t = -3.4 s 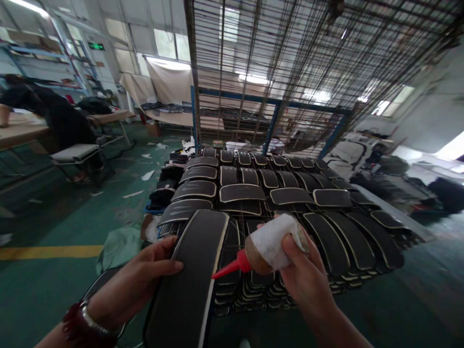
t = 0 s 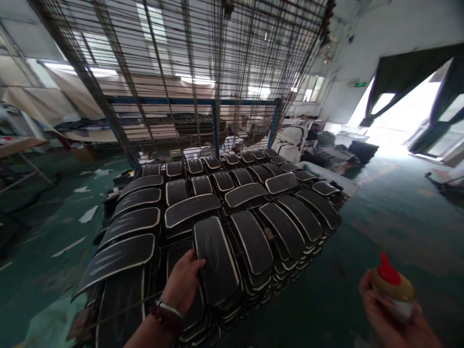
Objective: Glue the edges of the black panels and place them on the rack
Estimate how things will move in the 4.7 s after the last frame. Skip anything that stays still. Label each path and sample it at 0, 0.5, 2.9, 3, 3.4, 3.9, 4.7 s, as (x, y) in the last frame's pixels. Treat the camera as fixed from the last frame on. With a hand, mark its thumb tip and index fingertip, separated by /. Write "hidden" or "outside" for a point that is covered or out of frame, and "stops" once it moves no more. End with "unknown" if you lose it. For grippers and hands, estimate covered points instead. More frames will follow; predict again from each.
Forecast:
glue bottle with red nozzle: (392, 290) (380, 283) hidden hidden hidden (213, 236) (188, 260)
black panel with pale edging: (216, 257) (225, 252) hidden hidden hidden (206, 277) (206, 277)
left hand: (210, 260)/(208, 248) (217, 251)/(214, 243) outside outside unknown
right hand: (400, 299)/(391, 276) (388, 290)/(379, 272) unknown

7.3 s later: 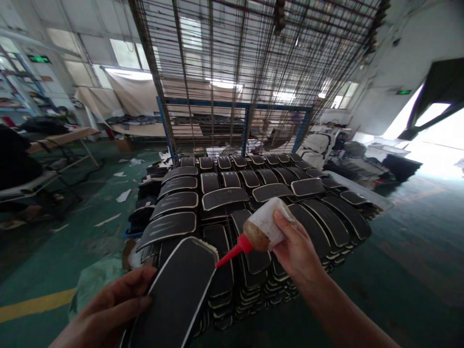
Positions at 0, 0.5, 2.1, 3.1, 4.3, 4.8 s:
glue bottle with red nozzle: (265, 227) (260, 224) (256, 240) (243, 239) (269, 217) (207, 266)
black panel with pale edging: (176, 295) (179, 292) (158, 264) (154, 262) (126, 250) (191, 227)
left hand: (153, 297)/(157, 275) (169, 293)/(165, 270) (131, 265)/(122, 255) (124, 278)/(117, 268) (130, 269)/(120, 263) (196, 255)/(200, 246)
right hand: (276, 211)/(272, 212) (270, 211)/(268, 210) (274, 235)/(268, 213) (261, 234)/(257, 214) (276, 212)/(272, 208) (226, 244)/(213, 241)

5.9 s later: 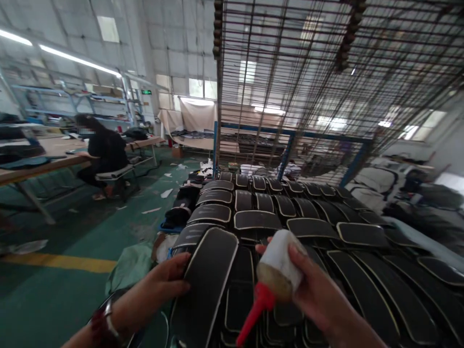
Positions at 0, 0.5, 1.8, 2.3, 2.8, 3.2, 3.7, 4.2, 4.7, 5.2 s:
glue bottle with red nozzle: (278, 270) (291, 238) (285, 271) (284, 292) (287, 313) (267, 312) (271, 247) (286, 261) (349, 295) outside
black panel with pale edging: (204, 288) (206, 294) (200, 309) (197, 311) (193, 289) (194, 278) (217, 302) (219, 302) (195, 265) (249, 273)
left hand: (195, 288)/(210, 263) (185, 304)/(204, 276) (195, 294)/(207, 268) (199, 282)/(206, 257) (191, 268)/(194, 252) (186, 261)/(188, 250) (215, 286)/(221, 266) (217, 284)/(221, 264) (190, 266)/(191, 246) (246, 275)/(245, 257)
right hand: (286, 245)/(270, 241) (305, 228)/(301, 218) (300, 260)/(294, 249) (305, 288)/(296, 259) (313, 322)/(298, 271) (288, 297)/(278, 275) (283, 242)/(285, 231) (299, 265)/(301, 241) (356, 287)/(346, 277) outside

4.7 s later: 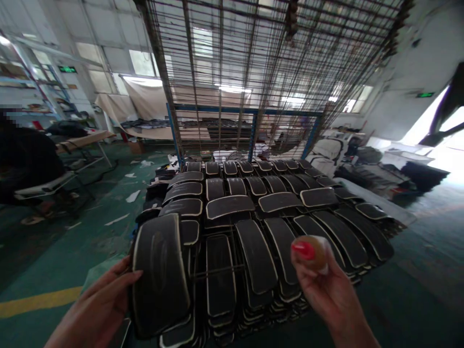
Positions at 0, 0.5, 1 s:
glue bottle with red nozzle: (310, 256) (383, 297) (380, 299)
black panel with pale edging: (160, 275) (223, 263) (225, 260)
left hand: (151, 278)/(151, 255) (220, 266)/(218, 249) (225, 256)/(221, 245)
right hand: (315, 248)/(308, 242) (385, 301)/(374, 282) (382, 304)/(369, 285)

